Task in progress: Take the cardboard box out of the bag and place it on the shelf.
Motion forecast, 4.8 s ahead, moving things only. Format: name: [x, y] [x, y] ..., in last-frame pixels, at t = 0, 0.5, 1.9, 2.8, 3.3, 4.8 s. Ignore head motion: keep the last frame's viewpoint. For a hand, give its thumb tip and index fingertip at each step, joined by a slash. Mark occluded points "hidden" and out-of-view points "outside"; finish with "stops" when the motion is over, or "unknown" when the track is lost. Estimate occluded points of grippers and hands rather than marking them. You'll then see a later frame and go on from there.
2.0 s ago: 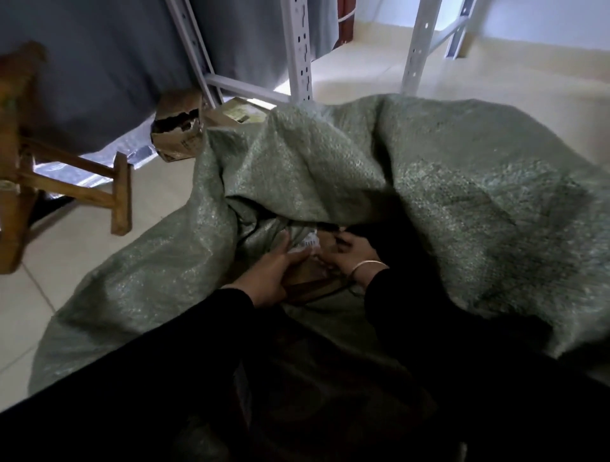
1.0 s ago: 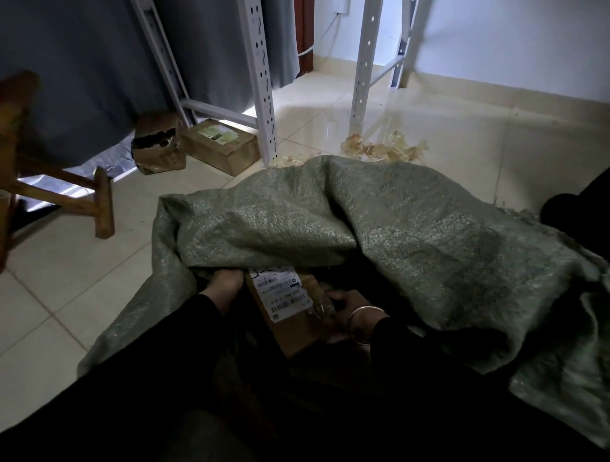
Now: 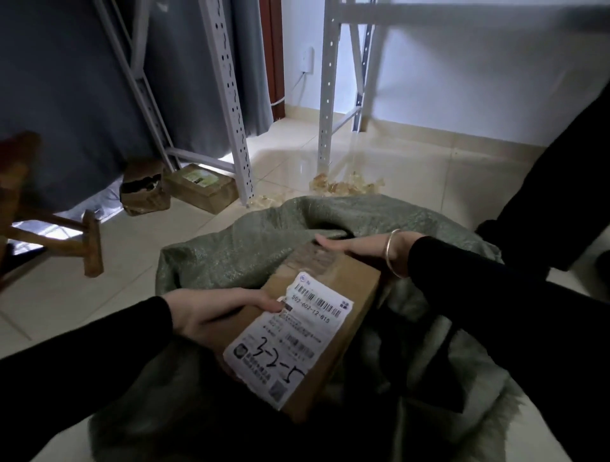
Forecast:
cardboard box marked 3-2-5: [295, 329] [308, 115] hidden hidden hidden hidden
left hand: [276, 320]/[287, 337] [306, 82]/[312, 131] unknown
right hand: [312, 240]/[327, 279] [378, 48]/[347, 109] unknown

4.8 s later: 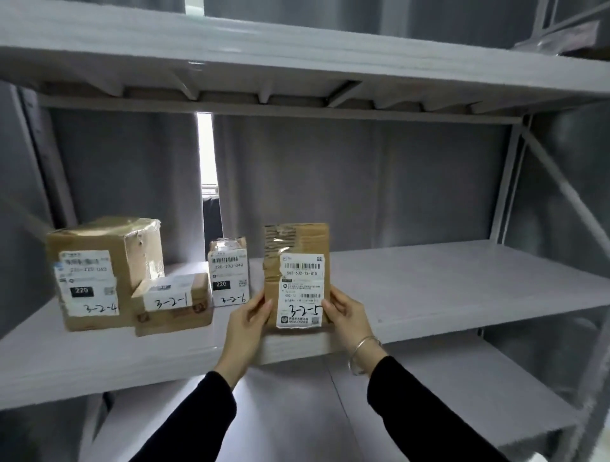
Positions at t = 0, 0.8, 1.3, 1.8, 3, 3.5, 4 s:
cardboard box marked 3-2-5: [297, 276] [274, 269] [274, 265] [274, 265] hidden hidden hidden
left hand: [272, 302]/[269, 283] [257, 289]/[258, 291] [303, 310]/[286, 305] [527, 394]/[489, 360] outside unknown
right hand: [322, 304]/[323, 284] [298, 293]/[298, 276] [324, 308]/[330, 289] [585, 435]/[594, 409] outside outside outside

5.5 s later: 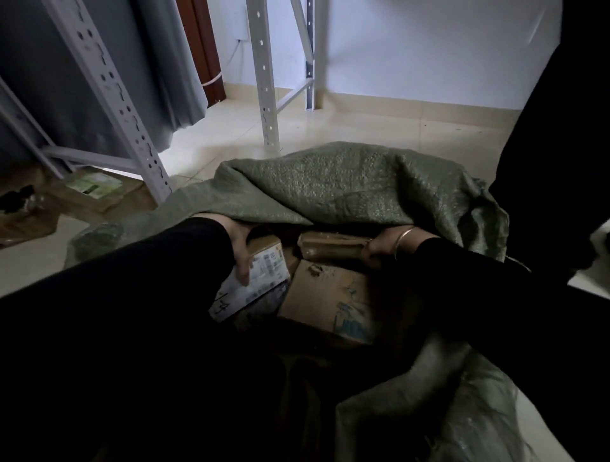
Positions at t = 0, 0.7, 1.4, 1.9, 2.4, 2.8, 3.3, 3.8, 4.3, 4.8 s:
small white-faced box marked 3-1-4: [250, 276] [101, 432] [160, 141] hidden hidden hidden hidden hidden hidden hidden
wide cardboard box labelled 220: [335, 250] [324, 414] [360, 394] stops
left hand: [247, 285]/[252, 251] outside/[146, 355] unknown
right hand: [358, 262]/[365, 257] [385, 423]/[353, 352] [284, 286]/[292, 170] unknown

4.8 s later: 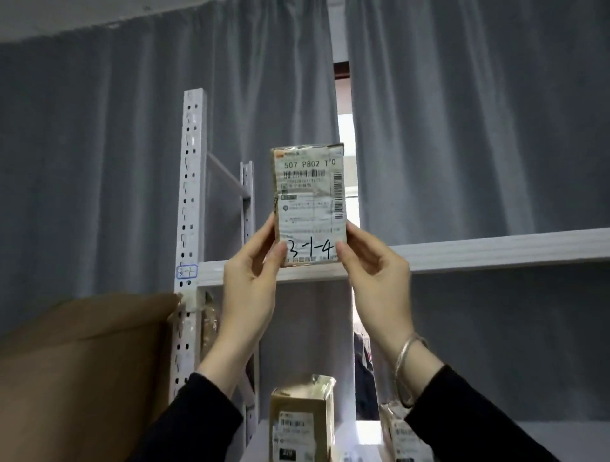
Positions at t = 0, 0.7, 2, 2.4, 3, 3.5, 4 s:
small white-faced box marked 3-1-4: [310, 205] [306, 220] hidden hidden hidden hidden hidden
left hand: [288, 239]/[277, 203] [291, 235]/[297, 222] outside unknown
right hand: [336, 241]/[340, 215] [321, 239]/[320, 241] outside unknown

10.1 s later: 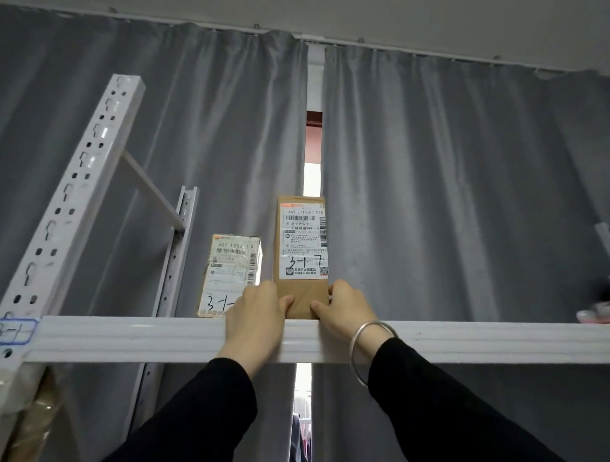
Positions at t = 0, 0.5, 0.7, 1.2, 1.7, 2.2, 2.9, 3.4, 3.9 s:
tall cardboard box marked 3-1-7: [302, 257] [280, 264] [281, 263] [281, 265] hidden hidden hidden hidden hidden
left hand: [290, 288]/[275, 296] [279, 294]/[275, 288] [277, 285]/[275, 288] [416, 326]/[397, 309] unknown
right hand: [311, 299]/[323, 295] [300, 299]/[305, 295] [297, 293]/[306, 292] [454, 327]/[444, 295] unknown

